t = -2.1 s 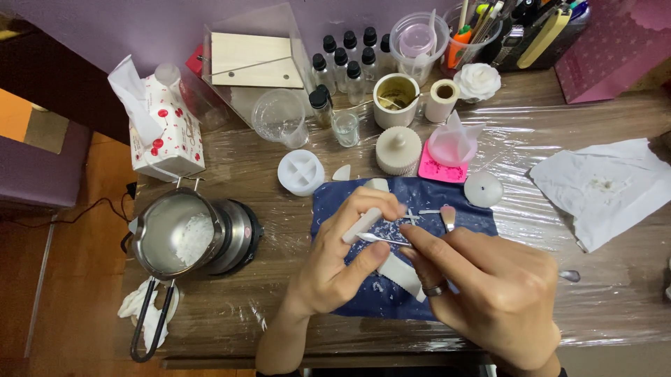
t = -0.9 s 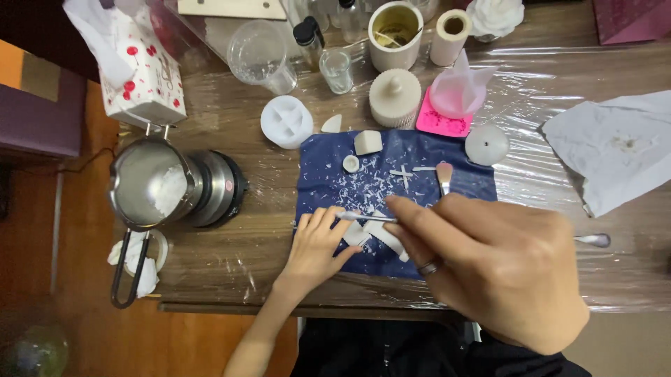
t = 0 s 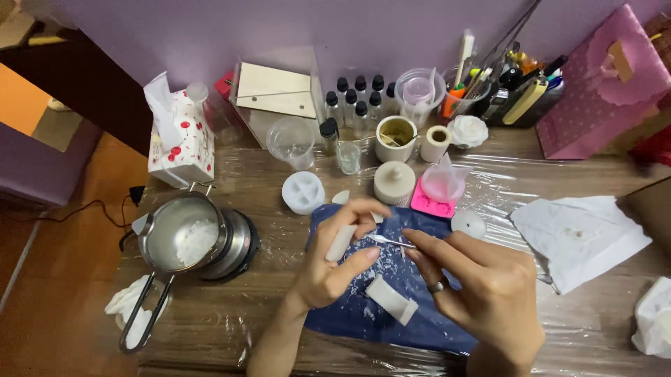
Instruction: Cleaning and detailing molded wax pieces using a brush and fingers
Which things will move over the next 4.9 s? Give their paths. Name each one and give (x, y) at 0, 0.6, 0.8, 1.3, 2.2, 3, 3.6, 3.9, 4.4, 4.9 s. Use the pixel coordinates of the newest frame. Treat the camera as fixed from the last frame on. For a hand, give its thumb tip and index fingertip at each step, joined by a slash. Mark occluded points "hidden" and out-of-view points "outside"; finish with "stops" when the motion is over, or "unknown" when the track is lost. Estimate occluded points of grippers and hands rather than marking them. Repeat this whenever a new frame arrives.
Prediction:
flat white wax piece: (341, 242) (340, 236) (336, 236) (336, 235) (345, 234) (357, 255) (369, 267) stops
metal carving spatula: (409, 246) (390, 248) (385, 245) (384, 244) (385, 233) (431, 243) (445, 237) stops
left hand: (375, 253)/(388, 219) (389, 266)/(359, 236) (390, 250)/(352, 236) (372, 261)/(351, 229) (352, 272)/(377, 217) (354, 241)/(369, 255) (384, 251)/(387, 264) (383, 248)/(387, 261) (383, 251)/(385, 265) (380, 255)/(393, 256)
right hand: (417, 250)/(406, 229) (406, 250)/(388, 234) (404, 246)/(385, 233) (401, 246)/(386, 231) (419, 223)/(377, 217) (371, 273)/(383, 251) (387, 294)/(394, 256) (384, 289)/(396, 259) (381, 294)/(392, 264) (390, 294)/(401, 265)

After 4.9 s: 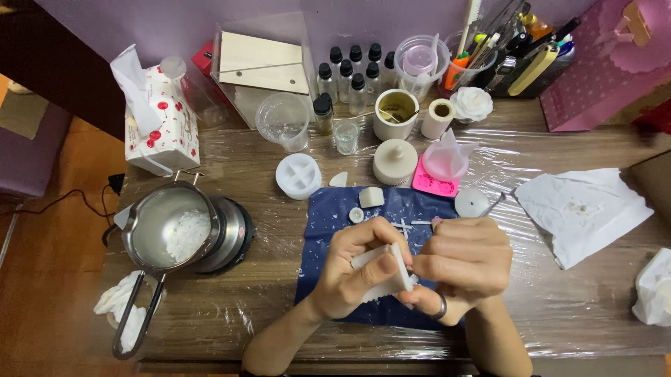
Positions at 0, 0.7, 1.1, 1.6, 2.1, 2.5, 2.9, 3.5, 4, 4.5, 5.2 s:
flat white wax piece: (384, 274) (388, 276) (378, 273) (376, 276) (368, 236) (381, 222) (386, 205) (399, 242) (379, 223) (371, 229) (369, 225)
metal carving spatula: (459, 237) (458, 236) (464, 245) (466, 248) (449, 253) (439, 233) (455, 218) (472, 258) (489, 265) (452, 260) (446, 255)
left hand: (394, 259)/(402, 260) (387, 256)/(400, 230) (397, 264)/(396, 271) (396, 262)/(391, 273) (391, 224)/(386, 235) (376, 196)/(385, 206) (383, 192)/(383, 180) (388, 225)/(412, 221) (381, 244)/(404, 217) (358, 233)/(362, 220) (373, 233)/(372, 200)
right hand: (407, 299)/(411, 270) (412, 298)/(407, 262) (400, 300)/(401, 271) (397, 305)/(405, 280) (398, 239)/(401, 243) (421, 223)/(428, 222) (423, 202)/(433, 189) (421, 227)/(419, 223) (509, 271)/(451, 249) (446, 261)/(411, 219) (431, 255)/(409, 245)

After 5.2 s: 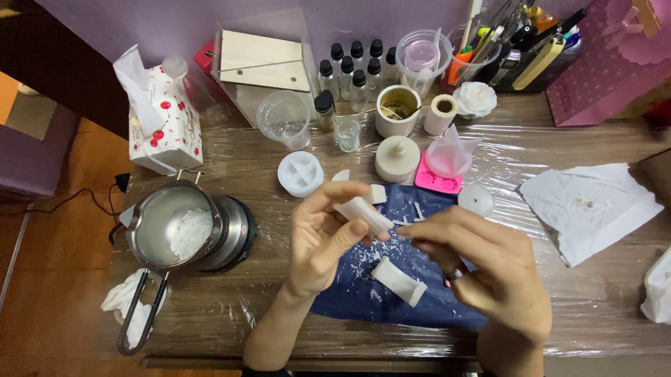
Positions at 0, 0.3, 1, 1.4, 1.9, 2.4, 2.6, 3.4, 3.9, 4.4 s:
flat white wax piece: (365, 217) (363, 231) (368, 244) (365, 246) (331, 216) (358, 230) (367, 237) (369, 254) (372, 259) (373, 260)
metal carving spatula: (440, 246) (439, 253) (440, 255) (440, 257) (458, 255) (441, 265) (446, 268) (455, 273) (455, 271) (459, 265)
left hand: (368, 224)/(368, 192) (360, 232)/(362, 234) (372, 240)/(368, 250) (378, 254)/(373, 258) (340, 216)/(342, 221) (377, 237)/(382, 211) (383, 227)/(401, 200) (385, 240)/(402, 208) stops
right hand: (426, 246)/(404, 236) (397, 255)/(395, 232) (393, 261)/(375, 250) (411, 246)/(386, 254) (416, 241)/(414, 208) (401, 247)/(388, 219) (396, 256)/(389, 220) (397, 272)/(389, 238) (404, 270)/(392, 248) (427, 263)/(395, 243)

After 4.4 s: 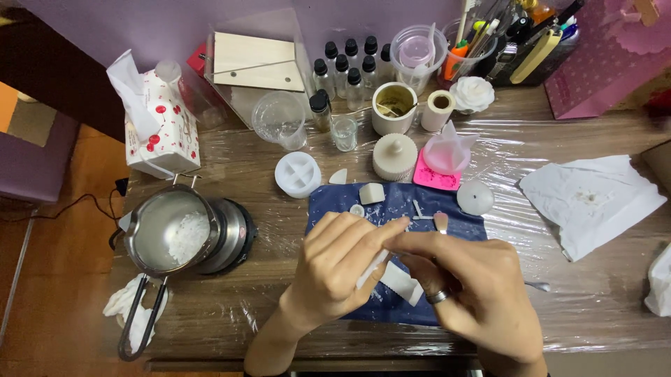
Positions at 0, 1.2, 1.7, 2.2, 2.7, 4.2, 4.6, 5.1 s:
flat white wax piece: (372, 268) (376, 274) (378, 267) (376, 274) (354, 257) (367, 284) (372, 289) (372, 283)
metal carving spatula: (461, 271) (470, 279) (468, 282) (466, 276) (476, 270) (451, 273) stops
left hand: (383, 247)/(402, 218) (389, 248)/(394, 215) (390, 235)/(393, 208) (383, 241)/(390, 215) (390, 257)/(396, 246) (381, 273)/(384, 263) (372, 274)/(384, 262) (364, 276)/(385, 257)
right hand: (428, 269)/(395, 250) (441, 304)/(392, 253) (409, 271)/(396, 247) (443, 298)/(385, 257) (435, 266)/(413, 234) (441, 298)/(387, 278) (421, 278)/(382, 273) (423, 276)/(383, 272)

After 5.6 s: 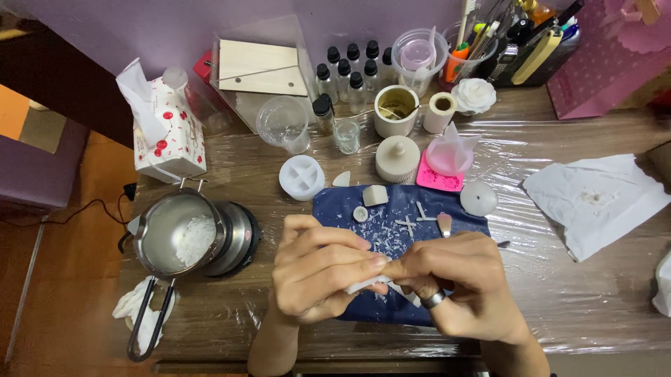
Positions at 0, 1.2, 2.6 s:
flat white wax piece: (367, 284) (355, 257) (355, 275)
metal carving spatula: (446, 266) (426, 264) (418, 273)
left hand: (361, 277)/(385, 263) (363, 270)/(369, 251) (362, 279)/(359, 263)
right hand: (430, 277)/(391, 279) (404, 269)/(377, 264) (387, 280)/(367, 270)

